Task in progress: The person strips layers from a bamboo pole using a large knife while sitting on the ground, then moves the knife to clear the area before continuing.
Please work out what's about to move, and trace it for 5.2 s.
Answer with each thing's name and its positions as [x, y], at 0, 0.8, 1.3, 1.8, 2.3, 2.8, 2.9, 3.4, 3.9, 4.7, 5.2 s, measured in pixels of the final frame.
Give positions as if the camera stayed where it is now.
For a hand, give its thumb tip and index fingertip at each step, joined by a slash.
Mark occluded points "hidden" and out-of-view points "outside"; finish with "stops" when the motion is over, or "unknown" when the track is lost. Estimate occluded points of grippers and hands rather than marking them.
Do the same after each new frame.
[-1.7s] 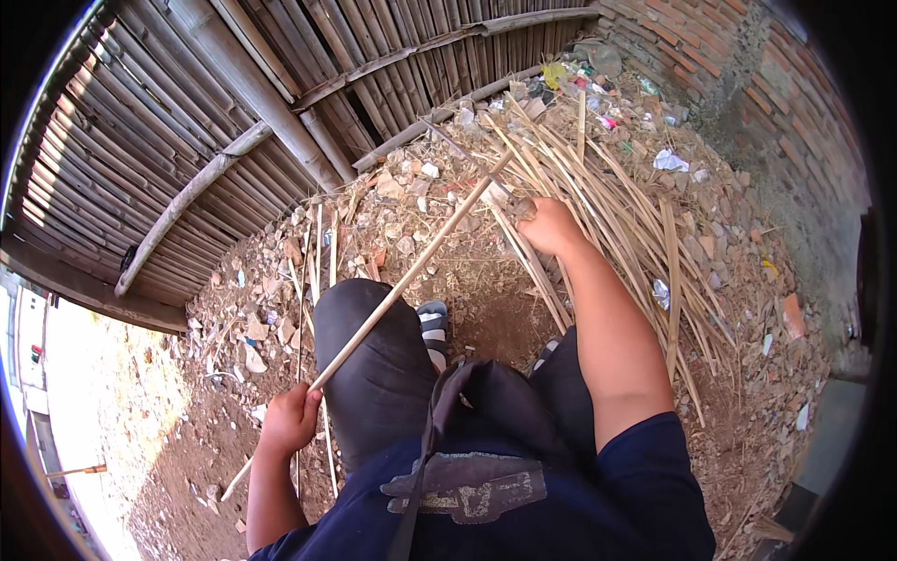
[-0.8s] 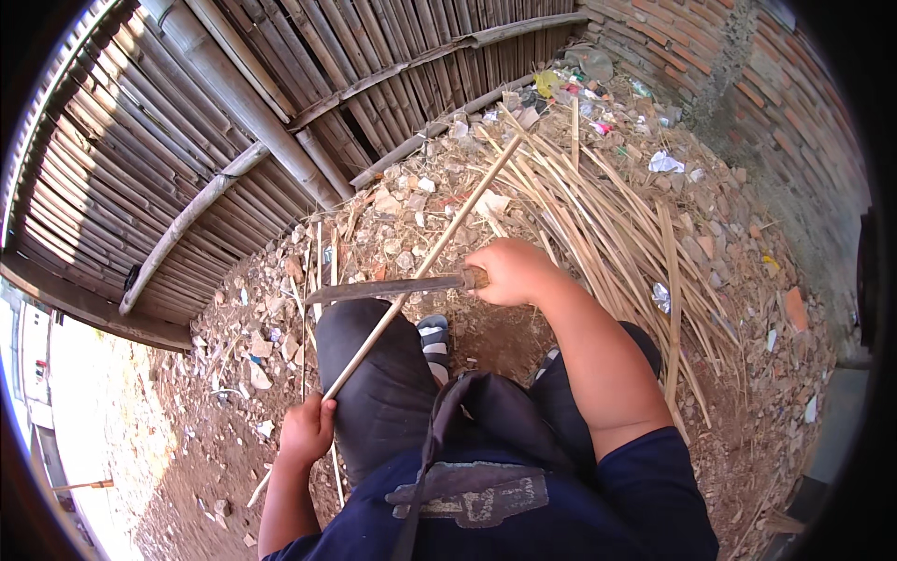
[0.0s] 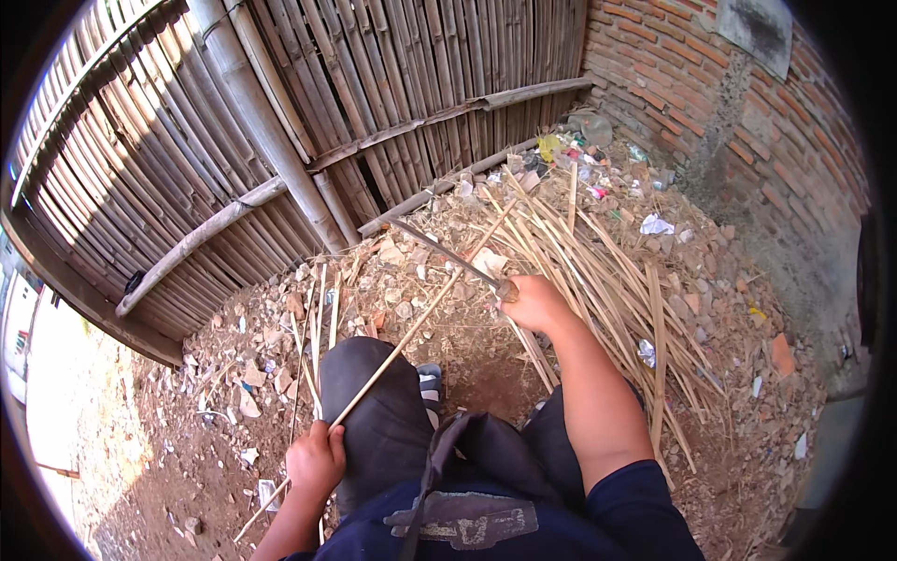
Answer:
large knife with wooden handle: [453, 258] [439, 277] [438, 268] [411, 302] [414, 296] [433, 271] [418, 284] [411, 301] [405, 306] [426, 273] [409, 292]
right hand: [498, 308]/[505, 300] [494, 319]/[496, 304] [488, 318]/[493, 304] [480, 329]/[481, 314] [481, 325]/[488, 311] [491, 318]/[496, 307] [489, 321]/[492, 309] [485, 325]/[487, 310] [482, 328]/[481, 314] [490, 318]/[489, 306] [485, 324]/[483, 312]

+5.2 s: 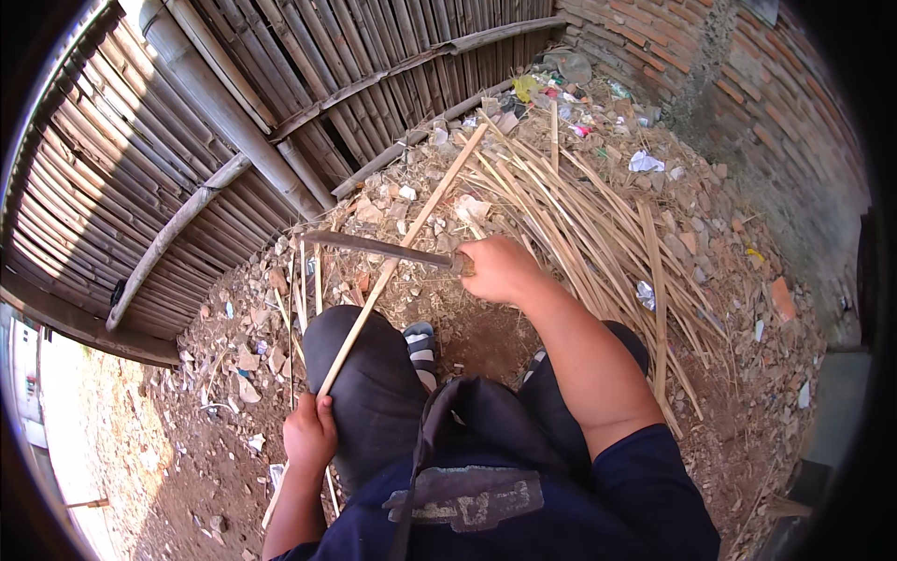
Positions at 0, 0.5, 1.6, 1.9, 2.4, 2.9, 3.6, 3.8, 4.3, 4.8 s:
large knife with wooden handle: [388, 250] [376, 273] [382, 270] [392, 248] [398, 241] [402, 229] [401, 230] [402, 230] [383, 270] [378, 279]

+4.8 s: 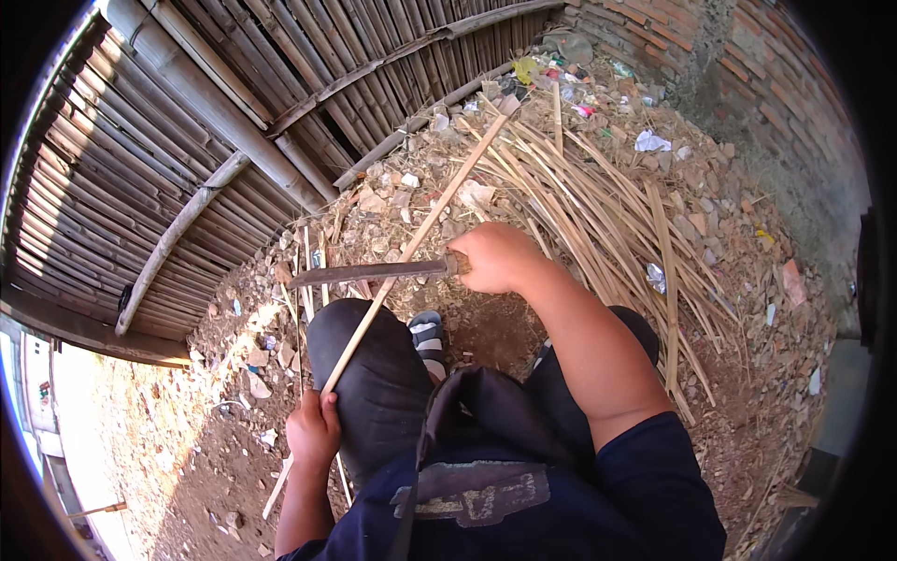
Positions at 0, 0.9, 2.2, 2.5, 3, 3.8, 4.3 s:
large knife with wooden handle: [380, 271] [433, 211] [652, 253] hidden hidden hidden hidden
left hand: [331, 395]/[320, 407] [340, 405]/[329, 417] [349, 457]/[353, 466] [335, 421]/[340, 431] [352, 418]/[356, 428] [357, 421]/[360, 430] [358, 424]/[361, 433]
right hand: [475, 272]/[469, 255] [505, 242]/[511, 223] [639, 279]/[649, 273] [618, 366]/[621, 368] [619, 368]/[626, 363] [613, 382]/[618, 375] [633, 388]/[637, 379]

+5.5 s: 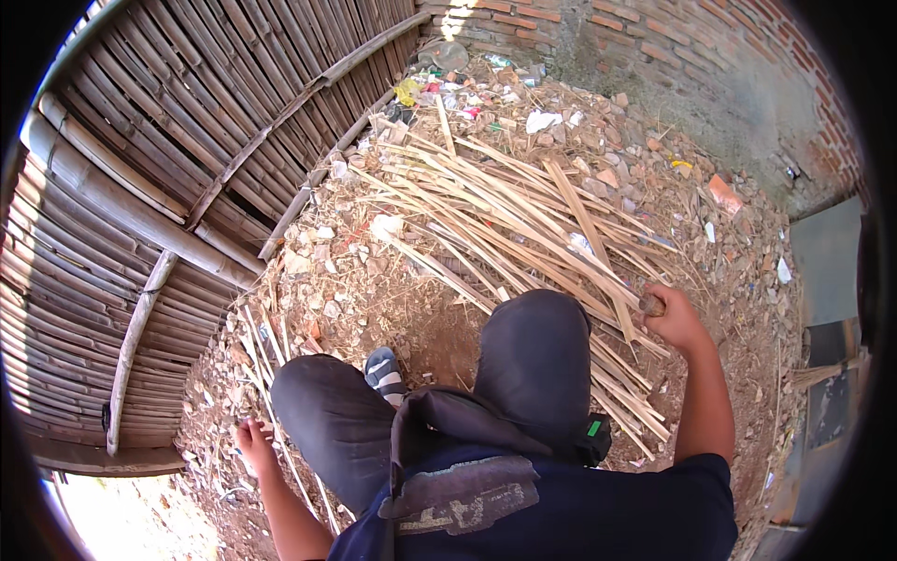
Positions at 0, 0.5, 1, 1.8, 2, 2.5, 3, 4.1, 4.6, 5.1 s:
large knife with wooden handle: [617, 279] [652, 241] [641, 260] [704, 299] [715, 246] [642, 201] [336, 298] [322, 300] [316, 338] [311, 340]
long bamboo strip: [533, 224] [522, 130] [463, 162] [420, 220] [418, 252] [377, 283] [331, 324] [349, 345] [341, 349] [343, 354]
left hand: [251, 421]/[256, 421] [307, 337]/[307, 337] [327, 294]/[307, 269] [360, 214]/[360, 192] [340, 258]/[334, 242] [315, 388]/[306, 396] [324, 458]/[317, 460] [320, 471]/[310, 469] [323, 467]/[319, 474] [324, 464]/[321, 474]
right hand: [645, 319]/[644, 300] [666, 289]/[669, 273] [658, 306]/[662, 287] [728, 358]/[733, 334] [740, 316]/[748, 291] [677, 269]/[691, 253] [416, 302]/[417, 275] [394, 299]/[393, 279] [383, 325]/[384, 305] [385, 332]/[386, 313]

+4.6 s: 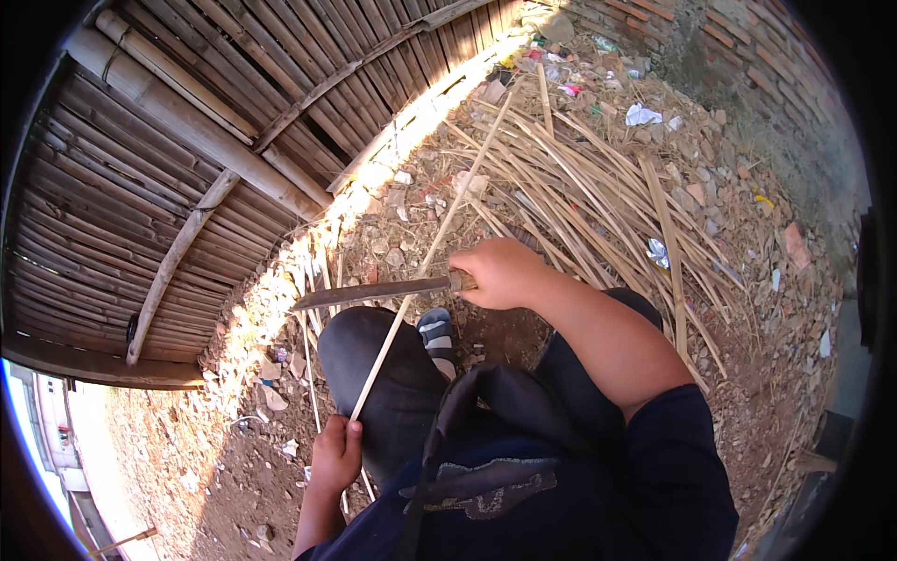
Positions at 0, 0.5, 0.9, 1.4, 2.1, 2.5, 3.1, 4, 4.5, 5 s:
large knife with wooden handle: [384, 289] [378, 290] [384, 294] [378, 299] [408, 227] [381, 297] [396, 242] [386, 244] [379, 259] [397, 242]
right hand: [460, 291]/[465, 269] [459, 298]/[464, 278] [463, 298]/[459, 277] [461, 299]/[458, 280] [469, 263]/[476, 248] [460, 292]/[464, 275] [468, 273]/[473, 257] [454, 274]/[461, 258] [455, 277]/[458, 260] [469, 266]/[469, 250]

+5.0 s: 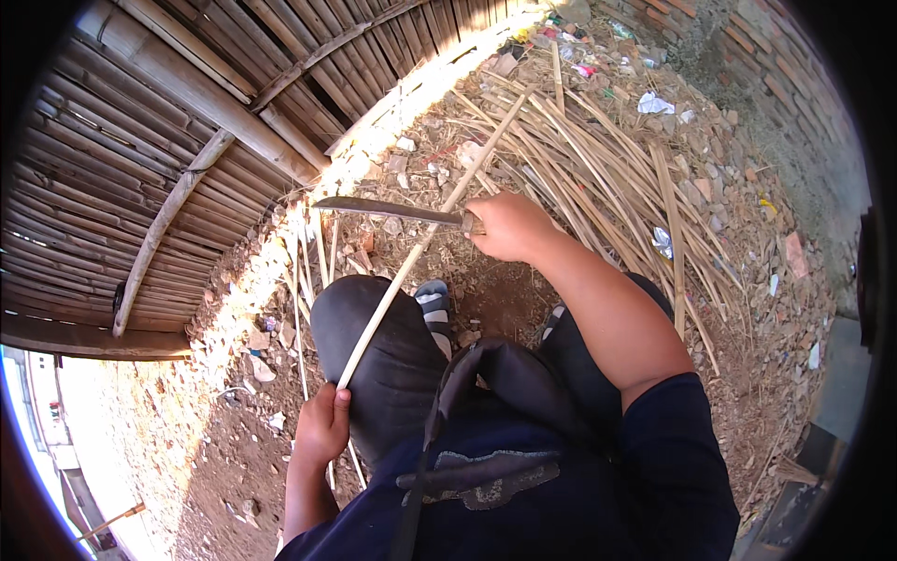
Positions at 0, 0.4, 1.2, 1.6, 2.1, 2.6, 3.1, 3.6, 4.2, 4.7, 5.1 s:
large knife with wooden handle: [399, 210] [396, 217] [368, 270] [412, 185] [408, 186] [391, 209] [381, 210] [371, 261] [379, 247] [397, 209] [366, 268]
long bamboo strip: [395, 286] [396, 285] [391, 283] [391, 295] [393, 290] [390, 286] [381, 273] [378, 284] [389, 290] stops
right hand: [475, 239]/[475, 222] [469, 245]/[476, 229] [458, 265]/[460, 244] [478, 229]/[485, 209] [474, 229]/[482, 214] [465, 242]/[473, 227] [458, 247]/[462, 227] [460, 268]/[454, 252] [459, 261]/[464, 243] [467, 245]/[469, 224] [456, 270]/[455, 250]

